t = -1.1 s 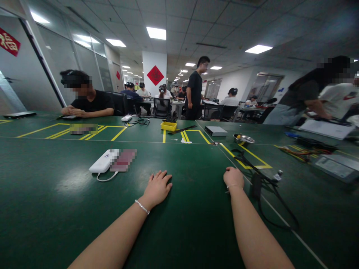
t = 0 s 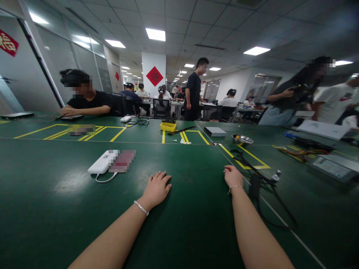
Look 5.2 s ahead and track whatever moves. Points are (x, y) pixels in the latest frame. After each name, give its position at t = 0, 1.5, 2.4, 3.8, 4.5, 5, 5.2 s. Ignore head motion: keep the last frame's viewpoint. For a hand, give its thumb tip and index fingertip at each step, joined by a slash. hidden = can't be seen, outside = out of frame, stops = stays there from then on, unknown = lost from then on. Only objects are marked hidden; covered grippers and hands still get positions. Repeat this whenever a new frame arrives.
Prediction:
left hand: (170, 185)/(171, 177) (171, 177)/(171, 173) (173, 183)/(171, 176) (174, 178)/(173, 173) (171, 176)/(174, 173) stops
right hand: (226, 170)/(225, 168) (216, 172)/(214, 173) (177, 179)/(176, 174) (180, 173)/(178, 171) stops

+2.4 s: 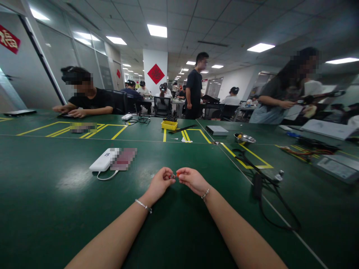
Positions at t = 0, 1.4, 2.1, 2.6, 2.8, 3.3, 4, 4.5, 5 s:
left hand: (175, 181)/(173, 174) (175, 177)/(175, 172) (173, 175)/(175, 172) (173, 177)/(174, 171) (171, 176)/(174, 172) (172, 177)/(174, 172) (173, 178)/(173, 174) (174, 178)/(174, 175) (170, 175)/(172, 172)
right hand: (179, 178)/(178, 173) (182, 172)/(180, 170) stops

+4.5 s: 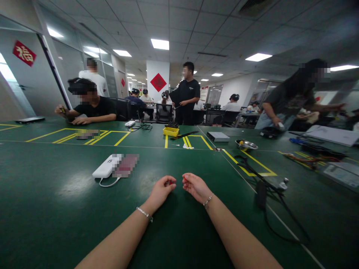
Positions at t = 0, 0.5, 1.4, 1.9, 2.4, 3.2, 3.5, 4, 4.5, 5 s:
small black and silver switch component: (169, 181) (170, 180) (174, 181) (171, 181) (173, 184) (176, 187) (176, 188) (174, 186) (179, 185) (177, 185)
small red plastic cap: (184, 179) (183, 178) (182, 179) (182, 180) (182, 180) (177, 181) stops
right hand: (185, 176)/(185, 177) (185, 178)/(182, 177) (184, 181)/(183, 177) (185, 178)/(183, 178) (184, 182)/(183, 178) (179, 182)/(176, 179) (178, 183)/(175, 180) (179, 184)/(173, 183) (177, 191)/(172, 181) (176, 189)/(173, 180)

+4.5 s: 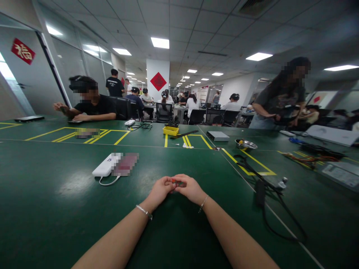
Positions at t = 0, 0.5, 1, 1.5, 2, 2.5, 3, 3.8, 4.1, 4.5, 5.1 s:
small red plastic cap: (173, 181) (174, 181) (173, 181) (174, 179) (173, 179) (210, 170) (217, 173) (230, 178) (230, 177) (230, 176) (230, 174)
left hand: (177, 186)/(176, 183) (176, 184)/(176, 182) (175, 183)/(176, 181) (175, 183)/(178, 181) (175, 182)/(178, 181) (173, 182)/(173, 173) (171, 180)/(172, 174) (181, 194)/(182, 181) (180, 197)/(182, 185) (175, 195)/(180, 186) (175, 195)/(180, 187)
right hand: (176, 189)/(171, 180) (176, 187)/(172, 178) (176, 186)/(173, 178) (176, 187)/(173, 179) (176, 186)/(173, 178) (209, 172)/(210, 168) (227, 177)/(234, 176) (176, 197)/(172, 181) (212, 175)/(208, 170) (232, 182)/(226, 176) (232, 175)/(231, 173)

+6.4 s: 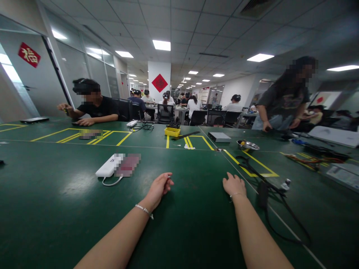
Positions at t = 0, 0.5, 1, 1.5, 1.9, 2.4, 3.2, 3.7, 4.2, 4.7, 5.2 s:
small black and silver switch component: (169, 176) (168, 174) (174, 179) (174, 178) (175, 179) (173, 177) (175, 180) (175, 180) (174, 177) (176, 178) (175, 181)
left hand: (168, 175)/(172, 175) (169, 176)/(171, 175) (175, 183)/(173, 179) (173, 178)/(175, 179) (175, 184)/(173, 180) (171, 177)/(174, 179) (177, 185)/(174, 181) (177, 184)/(175, 179) (172, 176)/(175, 182) (174, 180)/(175, 179) (176, 184)/(175, 179)
right hand: (225, 178)/(228, 173) (229, 181)/(226, 180) (183, 181)/(181, 178) (185, 178)/(183, 174) (186, 176)/(184, 175) (188, 174)/(185, 176) (187, 174)/(185, 177) (187, 176)/(185, 176) (187, 175)/(184, 178) (185, 178)/(184, 177) (185, 178)/(183, 179)

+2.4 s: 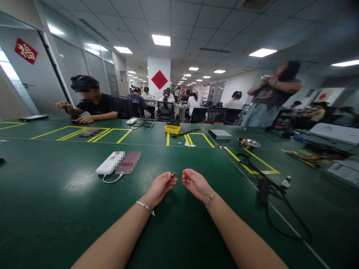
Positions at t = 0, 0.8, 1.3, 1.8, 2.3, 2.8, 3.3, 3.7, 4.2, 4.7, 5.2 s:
left hand: (171, 174)/(174, 176) (177, 182)/(174, 178) (177, 181)/(175, 177) (172, 173)/(175, 179) (175, 177)/(175, 177) (177, 181)/(175, 176) (177, 178)/(178, 178) (177, 181)/(175, 177) (175, 176)/(177, 178) (175, 176)/(175, 177) (178, 183)/(173, 179)
right hand: (188, 171)/(185, 173) (188, 172)/(185, 174) (187, 173)/(185, 173) (188, 173)/(184, 175) (185, 175)/(184, 174) (185, 175)/(183, 176) (186, 173)/(184, 176) (184, 175)/(182, 174) (184, 175)/(182, 174) (184, 177)/(183, 175) (183, 179)/(183, 175)

